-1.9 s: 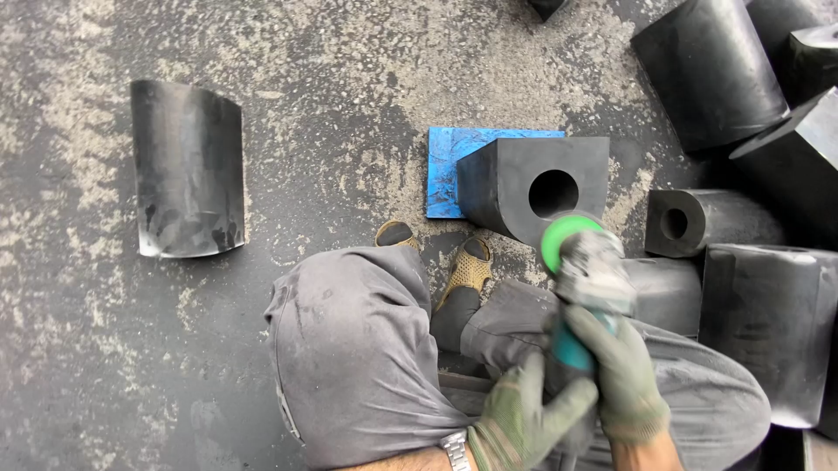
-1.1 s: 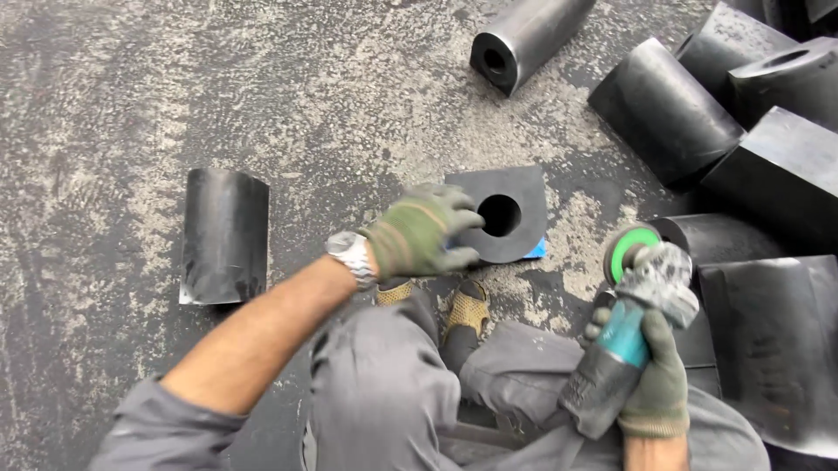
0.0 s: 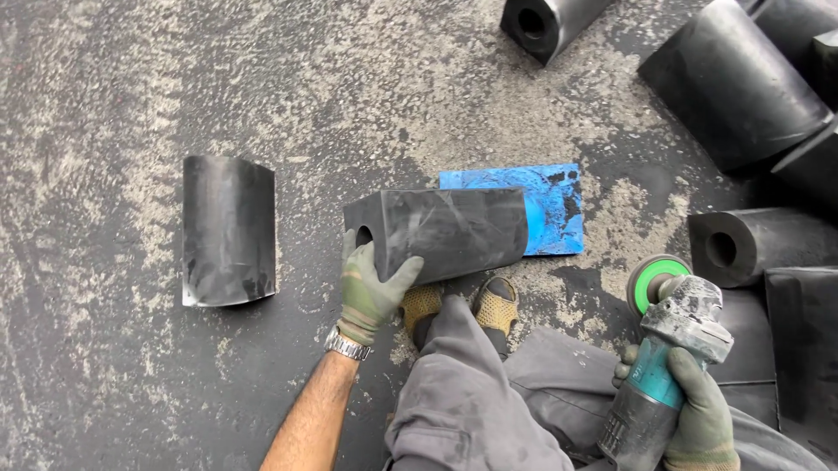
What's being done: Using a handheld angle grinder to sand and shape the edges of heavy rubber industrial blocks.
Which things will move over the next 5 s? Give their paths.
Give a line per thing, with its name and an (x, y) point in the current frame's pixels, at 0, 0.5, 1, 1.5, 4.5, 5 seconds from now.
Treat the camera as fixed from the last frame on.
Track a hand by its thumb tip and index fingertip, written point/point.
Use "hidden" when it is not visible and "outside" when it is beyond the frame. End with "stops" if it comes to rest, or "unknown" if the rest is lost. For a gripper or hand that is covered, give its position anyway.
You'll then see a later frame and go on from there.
teal angle grinder with green disc: (665, 360) (652, 336) (642, 317) (634, 302) hidden (717, 266)
black rubber block with bore: (439, 235) (373, 225) (276, 227) (283, 229) (300, 219) (300, 219)
black rubber block with bore and small pit: (553, 21) (553, 21) (553, 21) (553, 21) (523, 92) (506, 200)
left hand: (422, 263)/(389, 260) (286, 249)/(300, 252) (216, 302)/(235, 278) (223, 300)/(245, 282) (522, 94)/(526, 101) (502, 196)/(513, 210)

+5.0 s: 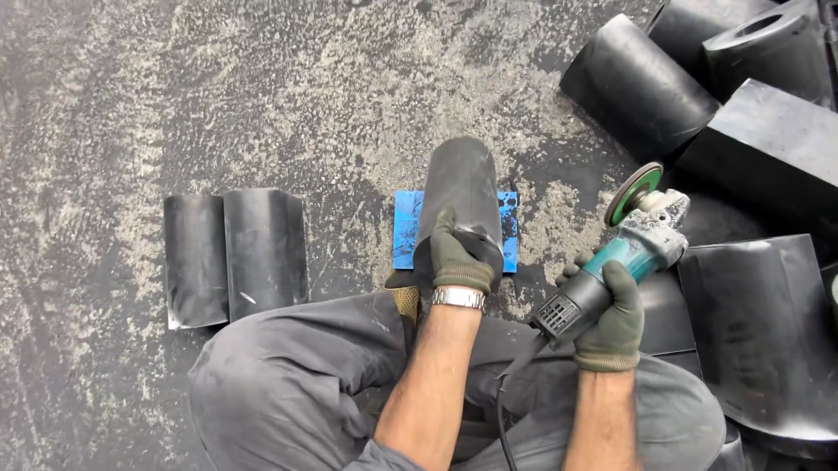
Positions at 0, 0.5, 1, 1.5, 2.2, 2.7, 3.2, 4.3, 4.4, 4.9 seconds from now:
teal angle grinder with green disc: (626, 255) (623, 249) (619, 248) (621, 259) (584, 283) (506, 359) (472, 342) (481, 343) (481, 338) (505, 339)
black rubber block with bore and small pit: (460, 209) (460, 233) (469, 210) (463, 206) (480, 220) stops
left hand: (447, 207)/(459, 219) (455, 210)/(468, 218) (500, 270)/(477, 227) (477, 253)/(467, 234) (525, 316)/(524, 304) (467, 392)/(492, 387) (439, 375)/(474, 361) (450, 378)/(484, 362) (449, 374)/(483, 362) (471, 383)/(490, 365)
right hand: (608, 266)/(596, 249) (608, 255)/(594, 244) (607, 251)/(589, 242) (612, 258)/(590, 249) (568, 297)/(565, 280) (471, 375)/(496, 351) (442, 361)/(474, 325) (461, 359)/(488, 325) (457, 360)/(487, 322) (472, 358)/(495, 325)

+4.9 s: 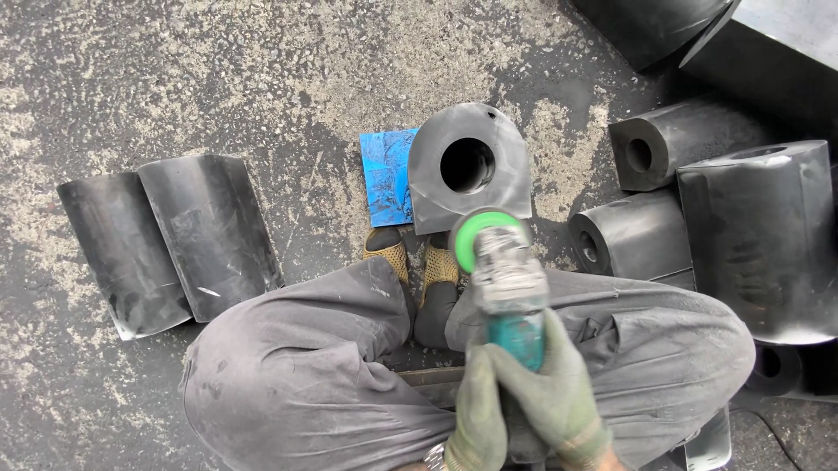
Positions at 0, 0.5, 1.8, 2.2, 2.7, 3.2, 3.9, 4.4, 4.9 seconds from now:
teal angle grinder with green disc: (513, 314) (482, 319) (479, 280) (483, 283) (493, 284) (500, 301) (538, 316) (542, 317) (546, 326)
left hand: (478, 362)/(492, 334) (453, 370)/(472, 341) (446, 318)/(492, 314) (445, 318)/(490, 316) (454, 319)/(497, 322) (468, 338)/(512, 332) (511, 363)/(518, 338) (498, 352)/(524, 347) (497, 352)/(525, 346)
right hand: (486, 353)/(505, 307) (456, 364)/(477, 310) (456, 317)/(474, 294) (465, 318)/(485, 294) (478, 318)/(495, 294) (482, 332)/(501, 309) (504, 343)/(520, 321) (509, 345)/(526, 321) (511, 351)/(526, 328)

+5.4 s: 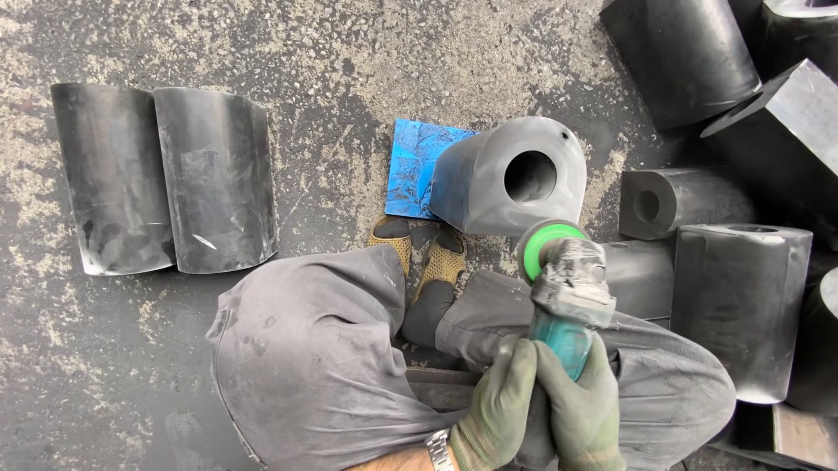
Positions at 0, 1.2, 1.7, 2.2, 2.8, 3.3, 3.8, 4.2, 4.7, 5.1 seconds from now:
teal angle grinder with green disc: (566, 327) (526, 311) (529, 299) (543, 294) (673, 365) (559, 338) (561, 332) (548, 335) (611, 360) (527, 362)
black rubber block with bore and small pit: (511, 178) (511, 178) (511, 178) (511, 178) (511, 178) (529, 167) (524, 170) (531, 175) (513, 168) (512, 192)
left hand: (519, 358)/(526, 345) (485, 345)/(523, 342) (491, 328)/(532, 333) (511, 328)/(534, 329) (613, 350)/(587, 292) (519, 152)/(507, 97) (502, 160)/(494, 120) (507, 165)/(498, 121) (504, 155)/(515, 93) (510, 179)/(560, 141)
right hand: (529, 345)/(544, 325) (509, 340)/(528, 318) (514, 327)/(532, 302) (530, 324)/(545, 305) (656, 373)/(647, 339) (540, 345)/(549, 318) (538, 345)/(544, 317) (528, 350)/(533, 320) (599, 363)/(598, 336) (511, 382)/(518, 336)

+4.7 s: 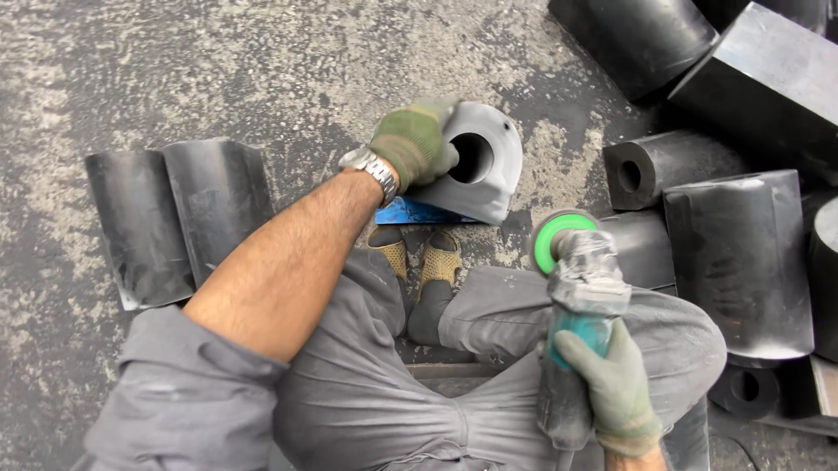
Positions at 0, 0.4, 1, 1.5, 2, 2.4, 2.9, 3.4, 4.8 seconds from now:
teal angle grinder with green disc: (581, 327) (499, 340) (535, 322) (536, 319) (530, 312) (517, 326) (511, 342) (546, 345) (490, 336)
black rubber block with bore and small pit: (465, 164) (471, 186) (473, 191) stops
left hand: (449, 153)/(449, 97) (460, 174)/(502, 131) (463, 176)/(466, 134) (458, 179)/(467, 132) (442, 167)/(470, 135) (439, 169)/(466, 135) (435, 163)/(465, 137) (435, 163)/(466, 134) (438, 151)/(464, 137)
right hand: (567, 331)/(568, 307) (481, 361)/(491, 318) (511, 338)/(520, 310) (511, 339)/(519, 308) (507, 334)/(513, 303) (500, 342)/(501, 307) (498, 356)/(502, 317) (533, 360)/(538, 324) (471, 356)/(476, 315)

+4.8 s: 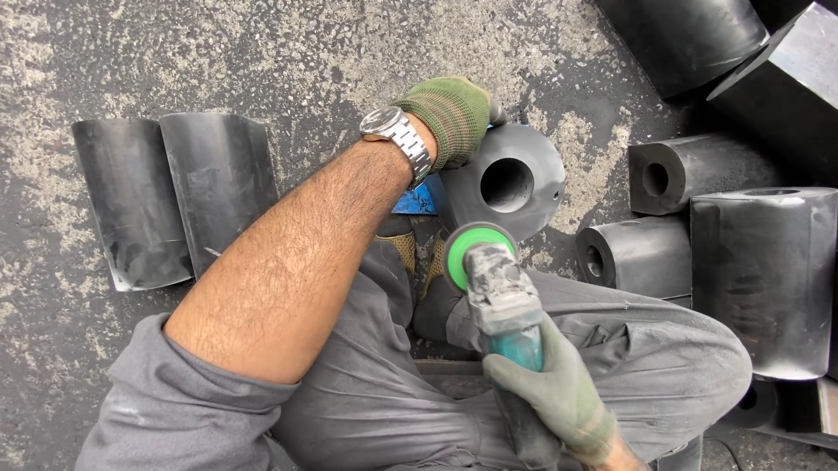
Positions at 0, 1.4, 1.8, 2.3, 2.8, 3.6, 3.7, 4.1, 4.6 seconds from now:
teal angle grinder with green disc: (513, 338) (635, 304) (576, 354) (512, 362) (557, 351) (552, 369) (567, 360) (546, 370) (509, 358)
black rubber block with bore and small pit: (503, 186) (503, 189) (494, 197) (489, 202) stops
left hand: (469, 134)/(498, 120) (490, 183)/(464, 147) (486, 180)/(502, 143) (481, 200)/(488, 137) (478, 198)/(476, 156) (480, 198)/(479, 150) (480, 198)/(480, 149) (482, 199)/(480, 152) (488, 201)/(482, 152)
right hand: (493, 359)/(499, 314) (609, 312)/(606, 291) (554, 367)/(560, 336) (489, 383)/(500, 329) (531, 364)/(537, 333) (526, 388)/(528, 343) (538, 377)/(541, 342) (518, 390)/(520, 343) (486, 384)/(493, 336)

